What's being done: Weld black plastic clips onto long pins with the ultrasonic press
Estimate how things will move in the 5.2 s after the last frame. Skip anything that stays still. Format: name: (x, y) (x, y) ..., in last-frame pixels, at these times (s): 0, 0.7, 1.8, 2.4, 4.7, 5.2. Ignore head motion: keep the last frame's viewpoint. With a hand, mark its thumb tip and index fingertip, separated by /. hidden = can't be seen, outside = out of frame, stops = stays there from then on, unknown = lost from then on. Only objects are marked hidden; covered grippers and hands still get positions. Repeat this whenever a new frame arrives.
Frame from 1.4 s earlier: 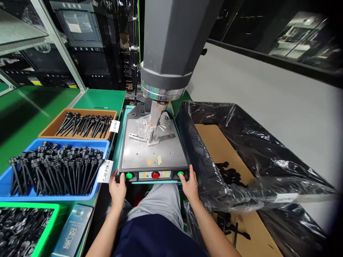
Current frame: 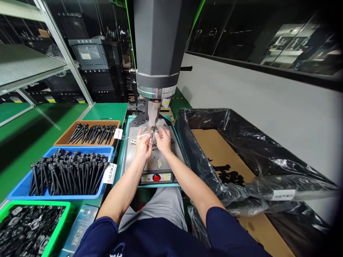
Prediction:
long black plastic pin: (154, 133) (160, 146) (156, 156) (83, 163) hidden hidden
small black plastic clip: hidden hidden hidden hidden (153, 183) (165, 180)
left hand: (150, 135)/(141, 129) (150, 138)/(142, 132) (158, 166)/(157, 164) (87, 174)/(84, 174) (155, 188)/(154, 184) (165, 182)/(165, 179)
right hand: (156, 133)/(158, 127) (159, 138)/(160, 136) (154, 160)/(153, 158) (144, 167)/(143, 157) unknown

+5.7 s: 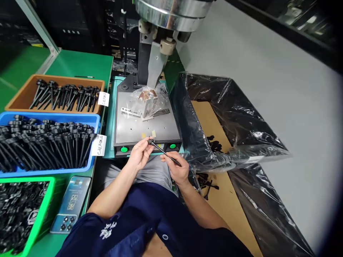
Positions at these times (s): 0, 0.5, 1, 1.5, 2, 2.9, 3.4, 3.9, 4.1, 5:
long black plastic pin: (165, 153) (154, 154) (151, 153) (152, 154) (163, 145) (156, 116) (154, 104) (150, 102) stops
small black plastic clip: (150, 141) (148, 141) (145, 143) (150, 142) (163, 132) (156, 108) (154, 97) (151, 94) stops
left hand: (148, 142)/(148, 139) (146, 141)/(147, 138) (144, 143)/(144, 141) (150, 146)/(150, 140) (143, 125)/(141, 123) (158, 112)/(152, 107) (159, 108)/(142, 97) (157, 107)/(140, 96) (157, 107)/(139, 96) (157, 109)/(139, 101)
right hand: (166, 159)/(166, 155) (156, 168)/(154, 159) (154, 160)/(152, 157) (153, 155)/(151, 150) (163, 131)/(160, 129) (151, 114)/(152, 107) (151, 100)/(154, 96) (149, 93)/(147, 91) (149, 93)/(147, 94) (155, 96)/(154, 92)

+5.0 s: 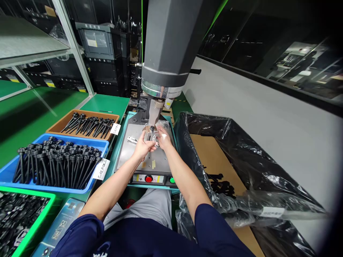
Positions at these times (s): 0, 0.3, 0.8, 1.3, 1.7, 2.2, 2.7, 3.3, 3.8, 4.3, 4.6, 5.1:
long black plastic pin: (152, 134) (150, 136) (150, 136) (150, 136) (150, 136) (150, 136) (150, 136) (150, 136) (150, 136) (152, 133) (153, 133) (156, 142)
small black plastic clip: (152, 128) (151, 130) (151, 130) (151, 130) (151, 130) (151, 130) (151, 130) (151, 130) (151, 130) (152, 129) (152, 128) (158, 137)
left hand: (156, 141)/(143, 133) (155, 142)/(142, 133) (151, 140)/(139, 131) (151, 141)/(141, 135) (138, 155)/(135, 151) (123, 177)/(118, 167) (123, 178)/(117, 167) (143, 165)/(142, 157) (152, 138)/(149, 136) (152, 136)/(144, 128) (152, 135)/(142, 126) (151, 138)/(140, 129)
right hand: (158, 130)/(158, 127) (155, 136)/(154, 134) (158, 141)/(158, 137) (159, 146)/(158, 140) (170, 159)/(170, 155) (174, 181)/(180, 171) (174, 181)/(181, 172) (176, 179)/(180, 171) (160, 159)/(160, 155) (155, 134)/(157, 128) (151, 129)/(151, 126) (155, 138)/(158, 136)

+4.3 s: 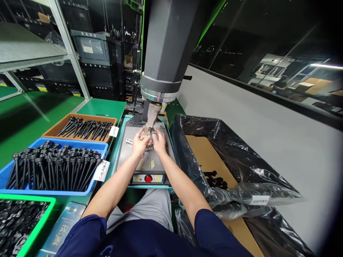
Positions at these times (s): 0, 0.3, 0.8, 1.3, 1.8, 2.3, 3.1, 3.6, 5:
long black plastic pin: (151, 134) (151, 133) (155, 142) (163, 161) (161, 148) (163, 154) (116, 158) (2, 168) hidden
small black plastic clip: (151, 130) (151, 129) (156, 137) (163, 150) (163, 137) (163, 150) (113, 149) outside hidden
left hand: (152, 136)/(143, 129) (152, 135)/(141, 128) (150, 138)/(139, 130) (146, 138)/(136, 132) (141, 136)/(134, 130) (137, 146)/(132, 141) (119, 167)/(118, 163) (12, 176)/(10, 175) (1, 226)/outside
right hand: (154, 135)/(155, 129) (150, 130)/(149, 128) (153, 138)/(157, 136) (164, 149)/(165, 150) (164, 136)/(166, 137) (159, 154)/(164, 150) (152, 158)/(153, 152) (152, 161)/(151, 155) unknown

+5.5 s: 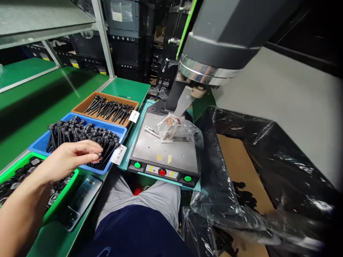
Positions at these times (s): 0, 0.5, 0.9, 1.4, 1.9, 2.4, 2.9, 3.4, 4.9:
long black plastic pin: hidden outside (189, 179) (180, 171) (174, 172) (175, 175) (178, 151) (183, 133) (175, 127)
small black plastic clip: (100, 155) (179, 146) (186, 160) (174, 155) (170, 155) (175, 162) (178, 138) (183, 123) (177, 120)
left hand: (100, 159)/(103, 154) (178, 152)/(178, 145) (182, 161)/(182, 154) (172, 157)/(170, 152) (167, 154)/(166, 152) (173, 164)/(175, 159) (166, 126)/(169, 130) (166, 120)/(165, 120) (161, 117)/(158, 117)

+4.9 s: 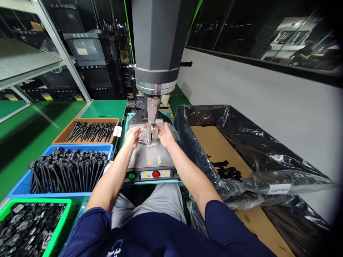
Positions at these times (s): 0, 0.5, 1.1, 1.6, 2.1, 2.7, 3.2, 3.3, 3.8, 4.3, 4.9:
left hand: (140, 127)/(138, 128) (143, 127)/(140, 129) (143, 127)/(142, 129) (144, 128)/(141, 131) (142, 129)/(142, 131) (156, 135)/(154, 124) (152, 137)/(155, 127) (152, 137)/(155, 127) (152, 137)/(155, 129) (152, 136)/(155, 129) (131, 175)/(121, 164)
right hand: (163, 124)/(159, 125) (167, 120)/(163, 122) (167, 123)/(162, 124) (165, 125)/(162, 127) (168, 125)/(163, 128) (168, 126)/(166, 128) (169, 126)/(167, 128) (169, 126)/(167, 128) (169, 128)/(165, 129) (174, 142)/(171, 144) (180, 172)/(188, 162)

